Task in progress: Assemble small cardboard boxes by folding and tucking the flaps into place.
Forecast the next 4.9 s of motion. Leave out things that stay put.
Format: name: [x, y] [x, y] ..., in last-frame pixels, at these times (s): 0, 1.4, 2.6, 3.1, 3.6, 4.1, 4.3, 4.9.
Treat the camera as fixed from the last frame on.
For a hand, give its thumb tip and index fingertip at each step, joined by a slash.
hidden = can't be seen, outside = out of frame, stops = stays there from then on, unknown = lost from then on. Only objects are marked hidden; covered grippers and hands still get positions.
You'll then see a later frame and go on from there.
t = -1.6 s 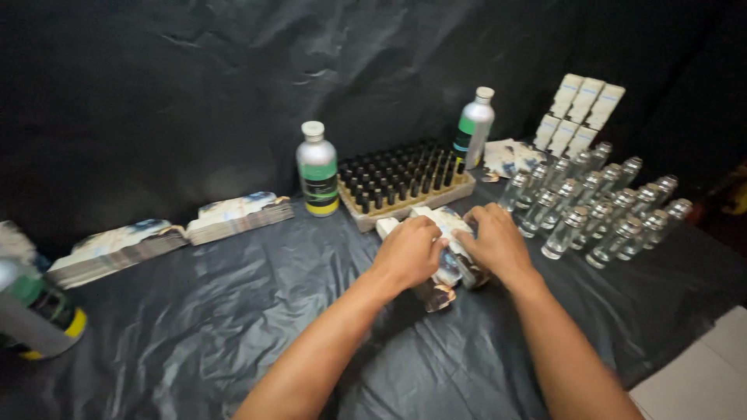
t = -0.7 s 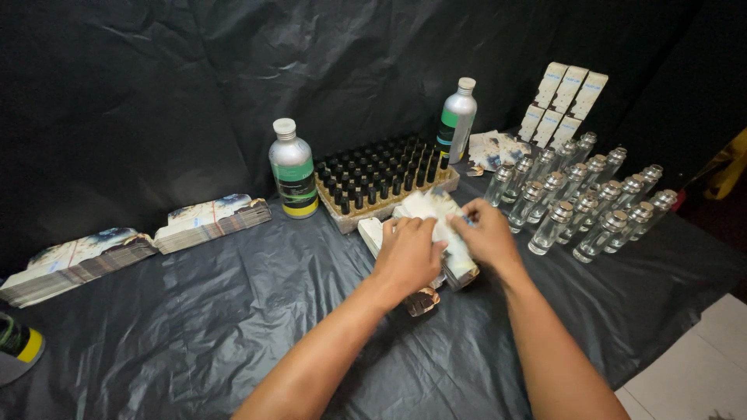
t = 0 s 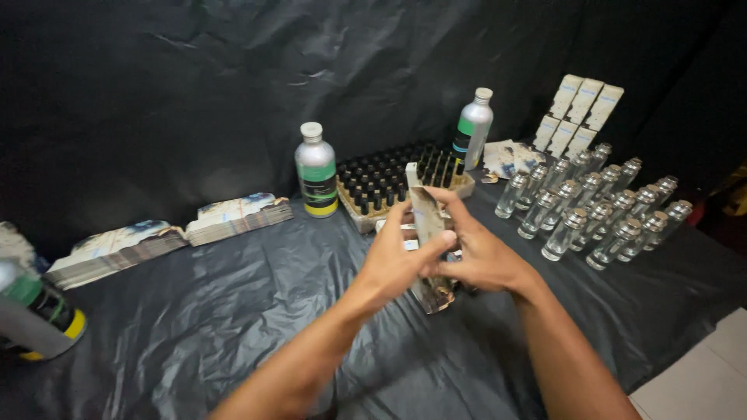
small marble-patterned cardboard box: [427, 228] [242, 234] [234, 237] [221, 231] [225, 238] [237, 244] [247, 255] [258, 282]
left hand: [455, 235]/[414, 203] [247, 235]/[237, 217] [224, 231]/[220, 233] [215, 222]/[207, 225] [254, 275]/[226, 216] [254, 277]/[249, 233] [263, 294]/[264, 242] [275, 310]/[273, 249]
right hand: [411, 277]/[416, 191] [264, 219]/[272, 211] [260, 223]/[278, 217] [251, 227]/[274, 179] [261, 259]/[258, 200] [265, 206]/[270, 161] [303, 156]/[283, 167] [261, 214]/[260, 207]

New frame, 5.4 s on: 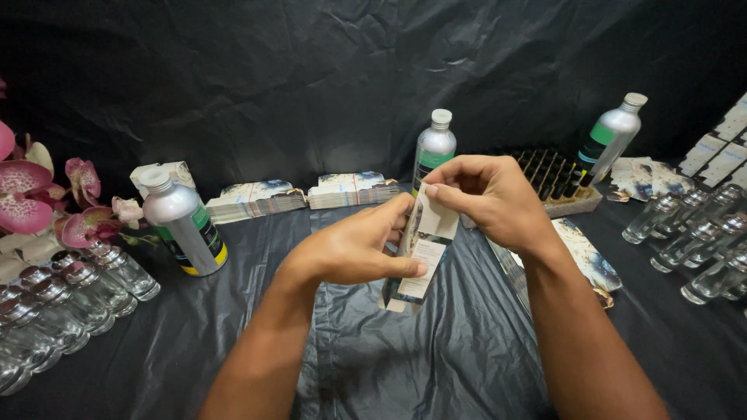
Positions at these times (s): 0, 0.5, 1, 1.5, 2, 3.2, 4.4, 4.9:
small marble-patterned cardboard box: [420, 249] [417, 247] [418, 247] [418, 247] [418, 247] [412, 227] [423, 246] [424, 246]
left hand: [430, 271]/[428, 221] [424, 268]/[424, 221] [425, 268]/[425, 219] [426, 269]/[425, 221] [425, 272]/[424, 222] [413, 240]/[397, 165] [441, 270]/[438, 218] [444, 266]/[433, 217]
right hand: [425, 194]/[422, 184] [428, 192]/[423, 182] [427, 194]/[424, 185] [427, 194]/[424, 185] [426, 198]/[423, 186] [412, 248]/[413, 202] [432, 185]/[429, 183] [428, 192]/[428, 185]

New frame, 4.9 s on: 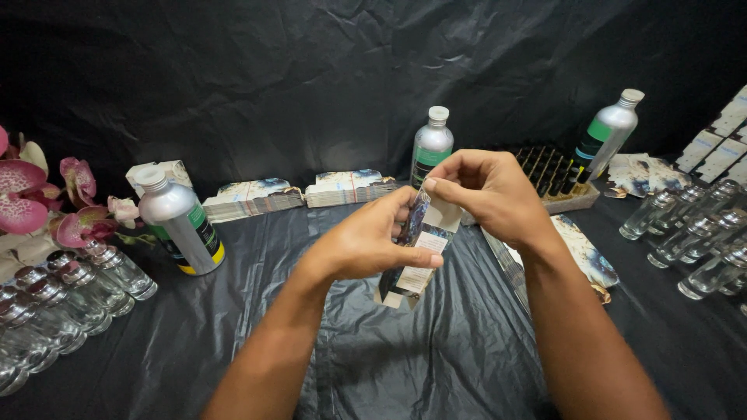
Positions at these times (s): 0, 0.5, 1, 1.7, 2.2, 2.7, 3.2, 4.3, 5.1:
small marble-patterned cardboard box: [420, 243] [419, 243] [419, 242] [420, 238] [424, 232] [425, 224] [420, 213] [422, 227] [422, 229]
left hand: [441, 263]/[429, 214] [441, 262]/[432, 213] [441, 261]/[431, 211] [437, 259]/[427, 210] [434, 266]/[430, 214] [431, 242]/[430, 172] [423, 224]/[411, 154] [430, 228]/[421, 177] [432, 230]/[431, 179]
right hand: [425, 188]/[425, 181] [423, 186]/[424, 180] [421, 186]/[422, 180] [431, 186]/[427, 176] [442, 188]/[434, 170] [456, 154]/[462, 143] [445, 183]/[435, 158] [435, 174]/[430, 161] [437, 189]/[434, 183]

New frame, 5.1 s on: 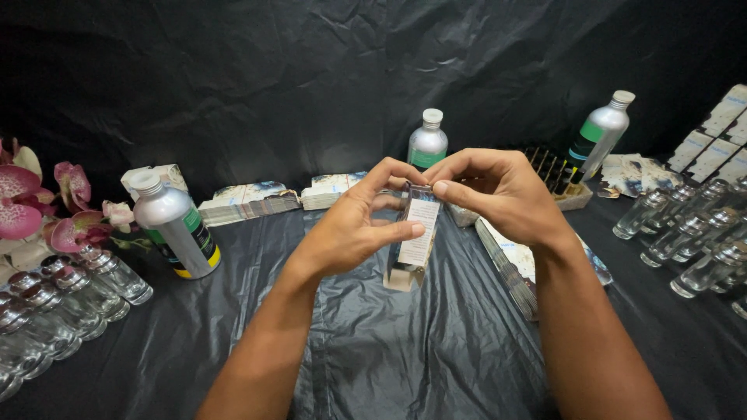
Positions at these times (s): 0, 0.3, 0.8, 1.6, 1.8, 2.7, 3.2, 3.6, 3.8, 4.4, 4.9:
small marble-patterned cardboard box: [416, 231] [414, 214] [438, 235] [436, 240] [435, 242] [419, 240] [419, 242] [417, 245] [418, 246] [414, 242] [374, 243]
small perfume bottle with black cap: hidden hidden hidden hidden hidden [444, 193] [425, 227] hidden hidden hidden hidden
left hand: [425, 231]/[424, 181] [414, 199]/[394, 168] [426, 270]/[435, 226] [443, 263]/[430, 234] [442, 266]/[429, 236] [431, 257]/[414, 224] [433, 260]/[417, 226] [431, 260]/[419, 227] [432, 262]/[421, 228] [428, 257]/[411, 216] [387, 257]/[359, 222]
right hand: [430, 191]/[426, 185] [426, 234]/[420, 175] [434, 228]/[437, 159] [469, 203]/[462, 195] [469, 205]/[464, 196] [465, 178]/[457, 162] [427, 214]/[425, 209] [419, 229]/[417, 228] [420, 233]/[417, 232] [422, 217]/[418, 214] [382, 248]/[383, 217]

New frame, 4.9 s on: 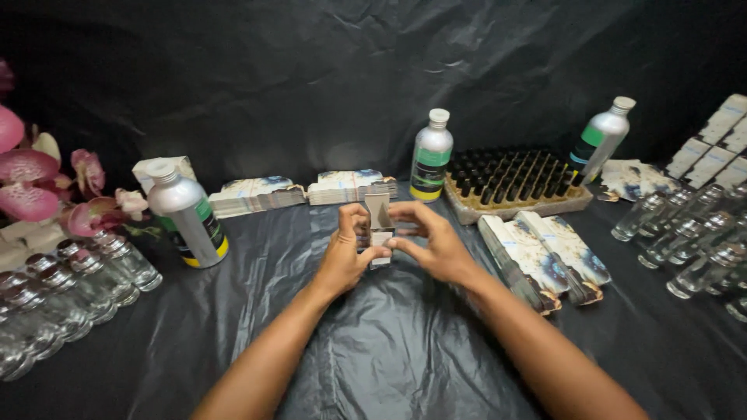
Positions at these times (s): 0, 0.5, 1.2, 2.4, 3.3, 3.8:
left hand: [392, 251]/[365, 216] [381, 248]/[361, 211] [380, 247]/[369, 215] [378, 244]/[362, 226] [395, 258]/[373, 215] [377, 247]/[375, 211]
right hand: [388, 241]/[390, 212] [387, 239]/[379, 219] [384, 241]/[375, 217] [381, 229]/[382, 223] stops

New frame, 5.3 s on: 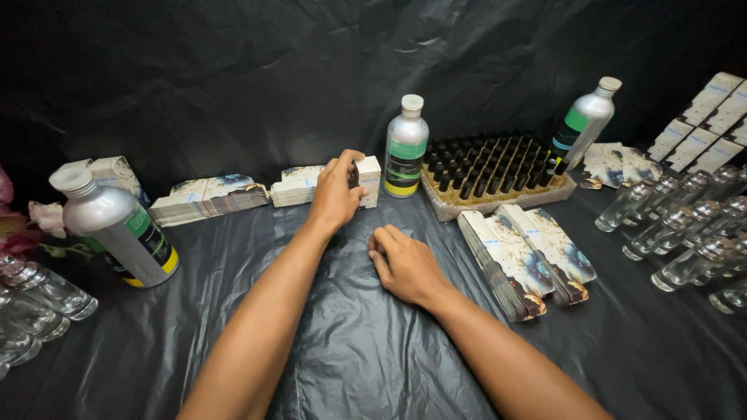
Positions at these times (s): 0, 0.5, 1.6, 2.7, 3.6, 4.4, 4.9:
small marble-patterned cardboard box: [368, 182] [365, 182] [350, 176] stops
flat marble-patterned cardboard box: [554, 245] [554, 245] hidden [568, 246] [454, 239] [320, 251] [322, 248]
left hand: [366, 193]/[363, 160] [364, 194]/[363, 157] [500, 218]/[495, 212] [547, 258]/[543, 249] [462, 253]/[431, 189] [339, 268]/[334, 196] [342, 269]/[336, 207]
right hand: [373, 254]/[375, 250] [374, 254]/[375, 252] [514, 218]/[522, 213] [566, 244]/[579, 241] [465, 280]/[449, 182] [337, 264]/[314, 205] [328, 279]/[318, 212]

